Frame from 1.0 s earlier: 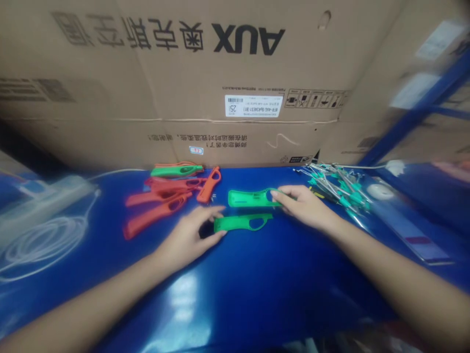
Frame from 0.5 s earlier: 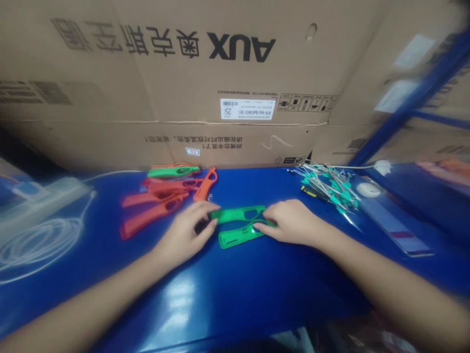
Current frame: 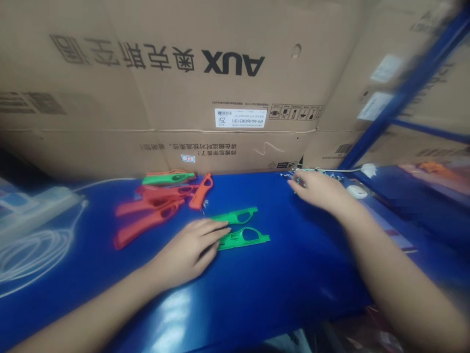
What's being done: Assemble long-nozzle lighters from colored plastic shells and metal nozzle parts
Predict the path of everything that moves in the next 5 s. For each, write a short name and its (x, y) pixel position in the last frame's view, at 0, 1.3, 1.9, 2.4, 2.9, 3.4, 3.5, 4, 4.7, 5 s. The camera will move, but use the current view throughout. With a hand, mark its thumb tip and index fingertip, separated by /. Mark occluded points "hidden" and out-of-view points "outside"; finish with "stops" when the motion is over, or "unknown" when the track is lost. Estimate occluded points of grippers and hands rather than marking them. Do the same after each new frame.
green lighter shell half, inner side up: (240, 238) (231, 236) (231, 236) (231, 236) (229, 237) stops
metal lighter nozzle with wires: hidden (254, 203) (257, 211) (256, 231) (253, 233) (247, 228) (248, 225) (254, 235) (251, 226) (249, 221)
left hand: (217, 244)/(233, 232) (219, 231)/(214, 221) (219, 238)/(222, 227) (218, 233)/(225, 230) (221, 242)/(226, 242) (215, 230)/(216, 239) (214, 229)/(217, 235) (216, 239)/(221, 234) (214, 242)/(227, 230) (215, 245)/(227, 232)
right hand: (290, 184)/(294, 188) (254, 209)/(258, 206) (259, 216)/(259, 215) (258, 235)/(257, 233) (257, 235)/(259, 238) (250, 232)/(254, 233) (250, 230)/(252, 229) (247, 241)/(260, 234) (249, 230)/(257, 232) (251, 223)/(258, 230)

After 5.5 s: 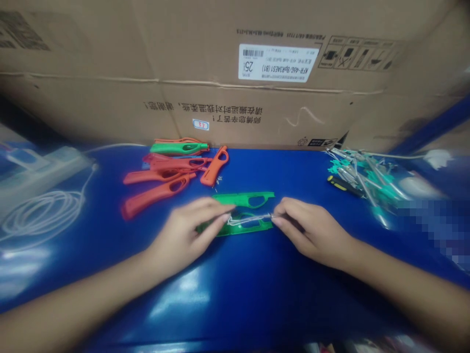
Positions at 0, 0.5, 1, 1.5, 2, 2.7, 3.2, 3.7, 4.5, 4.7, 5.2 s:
metal lighter nozzle with wires: (272, 216) (274, 224) (273, 225) (273, 229) (272, 230) stops
left hand: (225, 220)/(237, 210) (229, 224)/(240, 217) (228, 227)/(243, 219) (229, 229)/(243, 221) (231, 229)/(244, 222) (233, 230)/(246, 223) (229, 230)/(249, 221) (237, 233)/(250, 227) (236, 253)/(246, 226) (237, 251)/(243, 227) (229, 243)/(244, 226)
right hand: (275, 217)/(278, 224) (277, 228)/(271, 227) (279, 227)/(271, 224) (282, 230)/(273, 227) (273, 229)/(272, 234) (271, 235)/(263, 231) (268, 240)/(267, 240) (266, 238)/(267, 241) (267, 237)/(268, 240) (267, 237)/(269, 239) (269, 247)/(269, 244)

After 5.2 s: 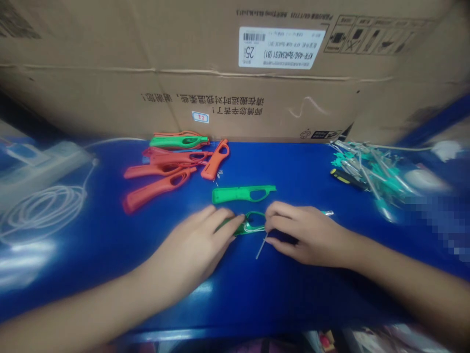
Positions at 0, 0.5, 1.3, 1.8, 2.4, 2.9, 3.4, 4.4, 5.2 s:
metal lighter nozzle with wires: (272, 226) (273, 224) (272, 222) (272, 220) (272, 220) (277, 215) (277, 215) (274, 218) (275, 219)
left hand: (231, 236)/(245, 219) (229, 238)/(249, 232) (231, 237)/(252, 230) (233, 237)/(251, 228) (233, 237)/(254, 229) (232, 236)/(251, 228) (232, 237)/(252, 230) (227, 244)/(251, 227) (227, 240)/(246, 226)
right hand: (270, 240)/(271, 237) (266, 233)/(277, 235) (267, 225)/(270, 228) (268, 224)/(264, 228) (271, 228)/(264, 228) (272, 234)/(265, 228) (272, 241)/(265, 228) (269, 237)/(260, 225) (274, 229)/(262, 220)

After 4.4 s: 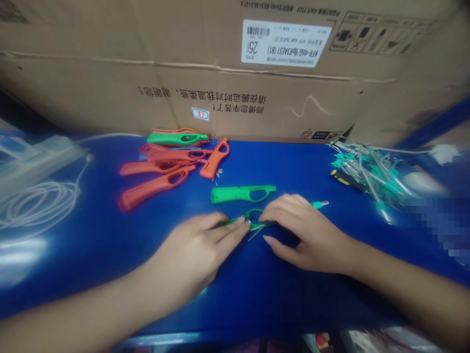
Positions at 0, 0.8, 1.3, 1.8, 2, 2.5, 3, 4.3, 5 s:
metal lighter nozzle with wires: (274, 219) (275, 220) (275, 221) (276, 222) (284, 221) (293, 219) (293, 222) (278, 222) (281, 220)
small teal plastic trigger: hidden hidden hidden hidden hidden hidden (310, 155) (275, 205) (265, 205)
left hand: (226, 245)/(250, 228) (226, 241)/(245, 226) (223, 240)/(248, 227) (221, 237)/(250, 228) (221, 234)/(249, 227) (227, 236)/(249, 227) (228, 231)/(245, 220) (232, 229)/(247, 219) (233, 231)/(246, 220)
right hand: (269, 239)/(260, 226) (274, 230)/(262, 221) (271, 226)/(268, 226) (274, 235)/(271, 230) (285, 202)/(283, 201) (336, 165)/(331, 165) (310, 163)/(308, 151) (267, 209)/(268, 205) (269, 201)/(266, 201)

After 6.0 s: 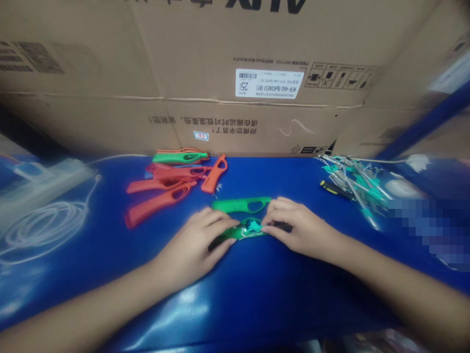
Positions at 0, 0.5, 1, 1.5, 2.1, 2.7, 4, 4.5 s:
small teal plastic trigger: (254, 227) (254, 230) (254, 236) (252, 229) (254, 231) (255, 231) (249, 234) (249, 233)
right hand: (263, 229)/(264, 232) (263, 232)/(264, 236) (263, 241)/(264, 244) (263, 234)/(261, 237) (271, 235)/(267, 242) (275, 236)/(272, 245) (264, 242)/(262, 244) (269, 237)/(259, 240)

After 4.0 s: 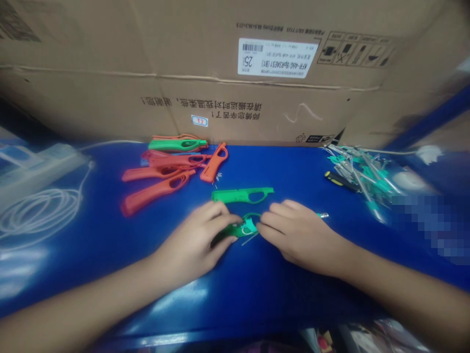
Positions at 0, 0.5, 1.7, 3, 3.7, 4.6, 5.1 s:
metal lighter nozzle with wires: (281, 223) (281, 222) (280, 223) (270, 226) (274, 225) (283, 219) (291, 218)
left hand: (235, 235)/(244, 225) (235, 235)/(244, 218) (236, 237)/(244, 224) (231, 239)/(246, 221) (231, 237)/(248, 219) (236, 233)/(247, 216) (229, 233)/(237, 218)
right hand: (265, 233)/(263, 235) (270, 228)/(259, 231) (266, 231)/(259, 230) (268, 229)/(261, 226) (256, 235)/(260, 229) (274, 190)/(270, 198) (342, 172)/(346, 174)

